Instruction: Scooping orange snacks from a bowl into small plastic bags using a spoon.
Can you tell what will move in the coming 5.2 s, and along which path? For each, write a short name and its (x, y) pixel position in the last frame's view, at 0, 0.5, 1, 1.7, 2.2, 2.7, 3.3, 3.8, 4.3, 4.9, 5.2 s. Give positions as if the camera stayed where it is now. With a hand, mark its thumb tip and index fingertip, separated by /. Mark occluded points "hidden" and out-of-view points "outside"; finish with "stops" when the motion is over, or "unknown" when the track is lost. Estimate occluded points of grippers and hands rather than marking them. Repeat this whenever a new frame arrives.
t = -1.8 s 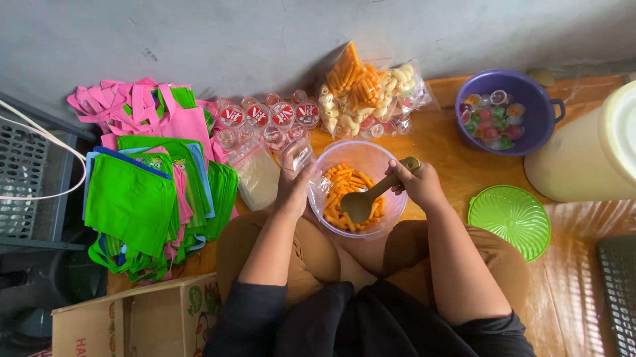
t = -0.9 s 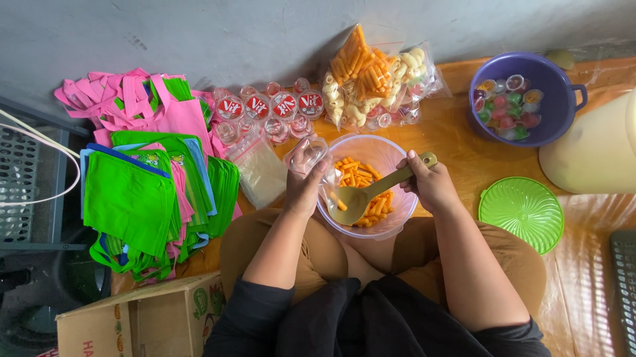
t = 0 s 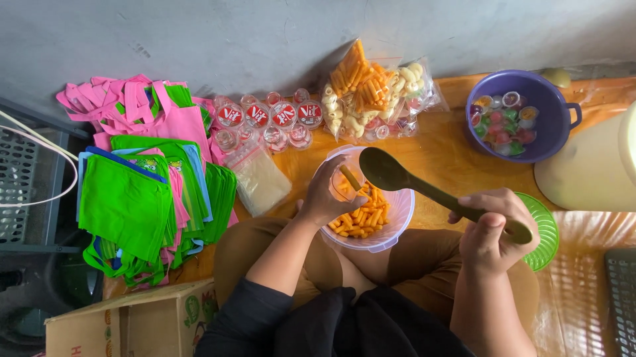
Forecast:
olive green plastic spoon: (427, 189) (419, 175) (364, 190) (379, 202) (446, 169) (430, 180) (367, 195) (371, 198) (434, 177) (438, 193) (372, 213)
small clear plastic bag: (344, 184) (339, 181) (319, 173) (316, 172) (342, 181) (334, 178) (324, 177) (318, 178) (336, 182) (341, 181) (328, 176)
left hand: (365, 197)/(347, 158) (354, 190)/(341, 160) (335, 177)/(322, 149) (335, 178)/(319, 148) (358, 194)/(342, 157) (357, 189)/(332, 153) (343, 182)/(321, 148) (339, 181)/(318, 149) (352, 194)/(332, 156) (357, 192)/(340, 159) (346, 183)/(323, 151)
right hand: (495, 219)/(464, 202) (450, 190)/(439, 188) (371, 179)/(367, 184) (399, 171)/(395, 182) (530, 172)/(496, 177) (472, 199)/(450, 191) (376, 180)/(373, 187) (389, 171)/(384, 181) (511, 154)/(474, 169) (495, 193)/(464, 197) (373, 202)/(376, 200)

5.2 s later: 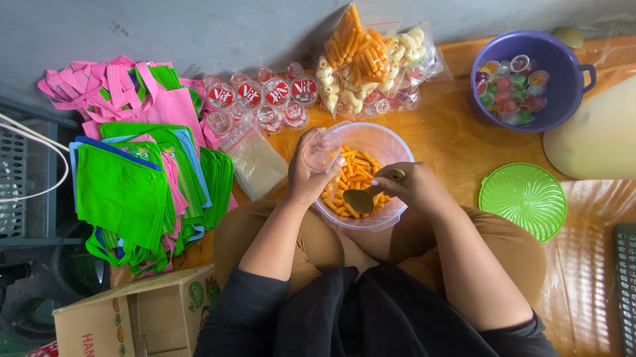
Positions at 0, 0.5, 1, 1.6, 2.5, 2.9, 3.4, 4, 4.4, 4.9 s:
olive green plastic spoon: (371, 192) (372, 192) (379, 183) (431, 181) (377, 182) (375, 173) (448, 159) (392, 167) (366, 182) (372, 182)
small clear plastic bag: (324, 157) (325, 156) (318, 156) (348, 171) (324, 159) (319, 158) (340, 163) (325, 159) (323, 156) (320, 153)
left hand: (343, 162)/(318, 130) (342, 163)/(321, 130) (339, 159)/(316, 127) (356, 190)/(355, 150) (341, 160)/(320, 130) (337, 160)/(311, 126) (348, 180)/(337, 139) (318, 145)/(311, 129) (334, 155)/(320, 130) (342, 161)/(317, 125)
right hand: (372, 181)/(375, 179) (376, 182)/(378, 177) (408, 139)/(399, 155) (478, 202)/(452, 177) (386, 161)/(386, 166) (398, 144)/(395, 153) (517, 147)/(482, 157) (396, 172)/(397, 168) (369, 177)/(372, 170) (386, 157)/(387, 162)

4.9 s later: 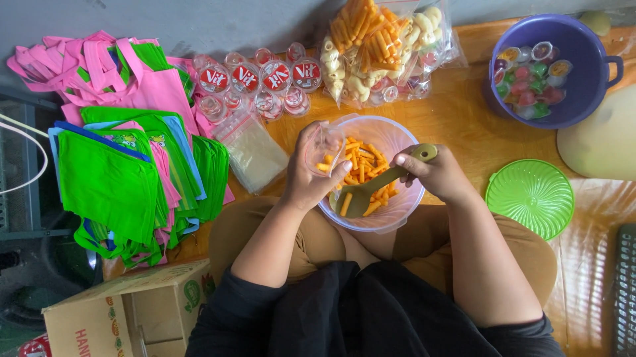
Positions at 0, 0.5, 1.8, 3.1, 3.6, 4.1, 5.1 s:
olive green plastic spoon: (379, 182) (470, 153) (392, 174) (388, 184) (426, 180) (388, 158) (416, 158)
small clear plastic bag: (325, 155) (351, 161) (326, 158) (325, 159) (346, 168) (330, 162) (326, 162)
left hand: (349, 164)/(323, 124) (369, 181)/(350, 137) (340, 160)/(321, 127) (342, 160)/(320, 124) (367, 179)/(345, 131) (326, 142)/(325, 133) (341, 163)/(322, 131)
right hand: (395, 157)/(395, 162) (550, 148)/(517, 162) (412, 153)/(406, 157) (415, 149)/(409, 158) (471, 193)/(455, 187) (391, 172)/(388, 166) (461, 119)/(442, 137)

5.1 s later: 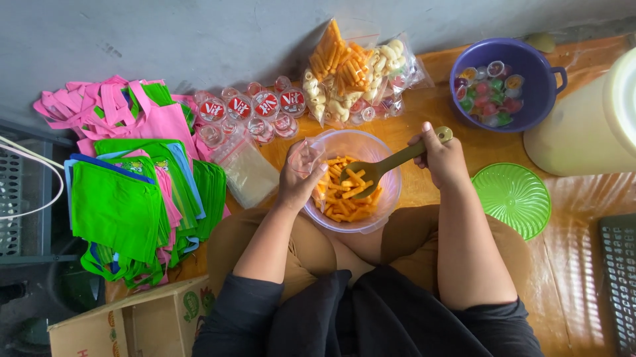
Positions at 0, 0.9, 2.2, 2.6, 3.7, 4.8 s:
olive green plastic spoon: (392, 162) (402, 160) (356, 183) (363, 186) (383, 178) (349, 182)
small clear plastic bag: (311, 169) (314, 167) (302, 163) (299, 163) (318, 165) (307, 164)
left hand: (324, 168)/(306, 143) (328, 172)/(309, 144) (317, 163)/(305, 140) (317, 164)/(302, 139) (329, 159)/(319, 143) (318, 156)/(306, 140)
right hand: (425, 124)/(412, 141) (439, 121)/(424, 140) (361, 167)/(362, 169) (380, 153)/(380, 164) (381, 170)/(388, 167) (348, 178)/(353, 174)

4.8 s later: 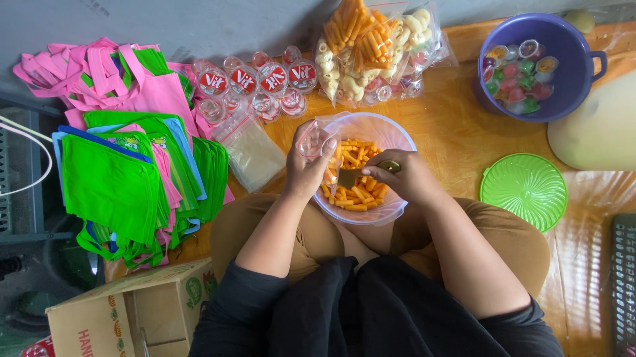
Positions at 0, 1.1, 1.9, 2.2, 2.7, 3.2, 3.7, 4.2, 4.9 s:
olive green plastic spoon: (364, 173) (392, 167) (422, 143) (436, 140) (424, 143) (364, 176) (364, 175) (410, 165) (433, 154)
small clear plastic bag: (320, 151) (319, 150) (328, 152) (338, 153) (327, 156) (313, 150) (315, 154) (320, 151) (334, 153)
left hand: (333, 143)/(319, 124) (333, 146)/(319, 125) (344, 158)/(325, 128) (354, 165)/(335, 127) (332, 144)/(329, 129) (326, 146)/(314, 125) (334, 154)/(315, 124) (339, 158)/(314, 124) (355, 161)/(330, 127)
right hand: (363, 169)/(368, 164) (424, 142)/(422, 148) (473, 114)/(459, 128) (496, 136)/(475, 147) (445, 145)/(444, 147) (370, 165)/(376, 164) (374, 163)/(375, 163) (457, 119)/(439, 138) (461, 162)/(450, 165)

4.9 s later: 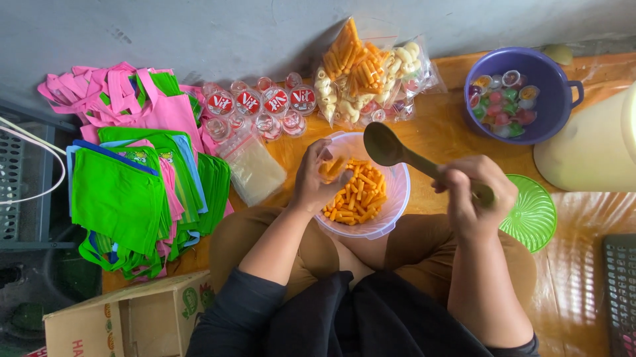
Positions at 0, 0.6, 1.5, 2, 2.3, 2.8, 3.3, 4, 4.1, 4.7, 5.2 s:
olive green plastic spoon: (421, 165) (355, 196) (376, 191) (375, 187) (405, 178) (359, 193) (363, 199) (354, 201) (355, 197) (391, 178) (430, 159)
small clear plastic bag: (333, 167) (313, 168) (312, 166) (309, 162) (316, 165) (320, 165) (321, 165) (322, 166) (322, 165) (319, 165) (338, 170)
left hand: (353, 175)/(330, 142) (322, 153)/(315, 140) (330, 167)/(311, 141) (326, 165)/(303, 138) (330, 168)/(307, 139) (333, 169)/(312, 141) (334, 170)/(315, 143) (336, 170)/(317, 142) (336, 169)/(317, 142) (332, 170)/(312, 142) (353, 182)/(338, 149)
right hand: (445, 171)/(437, 176) (358, 192)/(361, 185) (399, 156)/(396, 167) (400, 151)/(396, 164) (450, 130)/(432, 151) (360, 190)/(362, 184) (364, 188)/(367, 187) (352, 197)/(355, 193) (359, 189)/(362, 187) (421, 144)/(414, 158) (494, 144)/(464, 160)

